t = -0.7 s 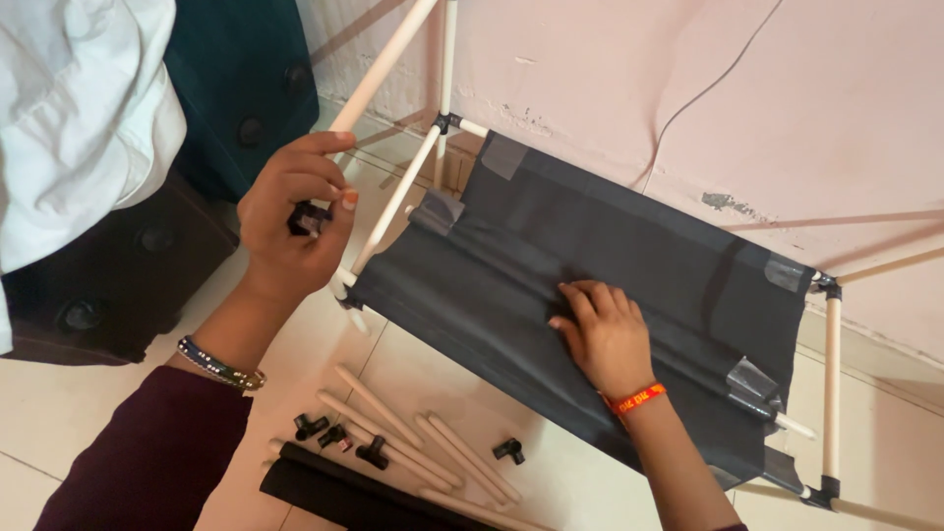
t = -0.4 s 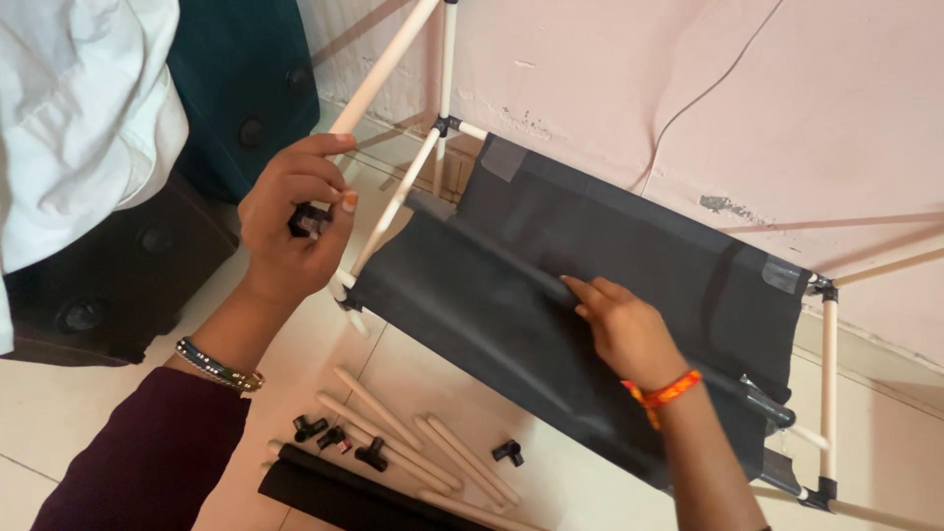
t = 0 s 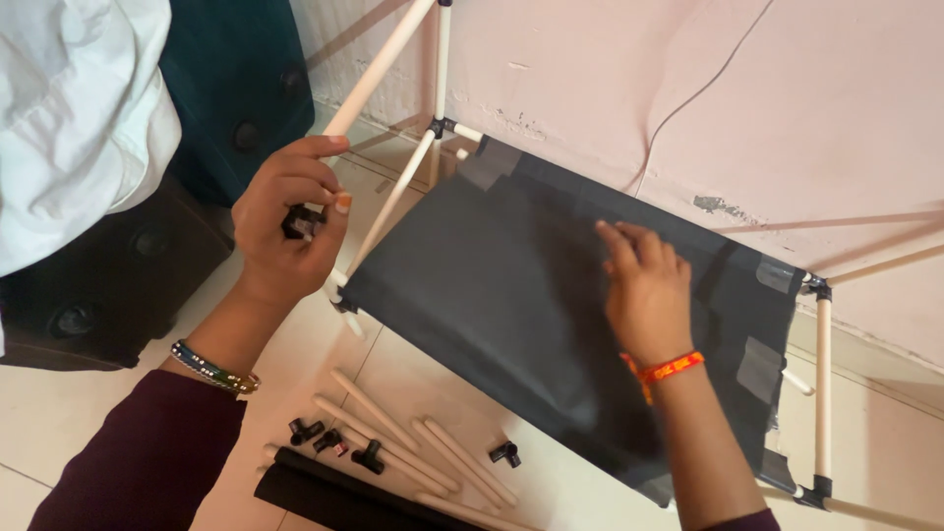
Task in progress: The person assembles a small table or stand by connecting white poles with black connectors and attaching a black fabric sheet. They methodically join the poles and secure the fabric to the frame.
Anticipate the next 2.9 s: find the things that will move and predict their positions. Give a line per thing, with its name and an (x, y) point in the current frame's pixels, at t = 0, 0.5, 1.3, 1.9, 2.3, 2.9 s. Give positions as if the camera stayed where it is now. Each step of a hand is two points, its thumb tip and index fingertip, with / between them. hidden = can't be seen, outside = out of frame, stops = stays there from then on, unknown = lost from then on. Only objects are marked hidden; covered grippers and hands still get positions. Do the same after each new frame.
black fabric sheet with poles: (552, 322) (552, 324) (572, 335) (573, 333) (572, 334) (573, 325)
left hand: (342, 185)/(323, 197) (346, 186)/(330, 198) (464, 324)/(445, 260) (485, 191)/(461, 147) (471, 196)/(473, 156) (546, 378)/(559, 361)
right hand: (610, 267)/(600, 226) (664, 315)/(682, 284) (730, 355)/(764, 362) (738, 352)/(758, 364) (732, 347)/(760, 344) outside

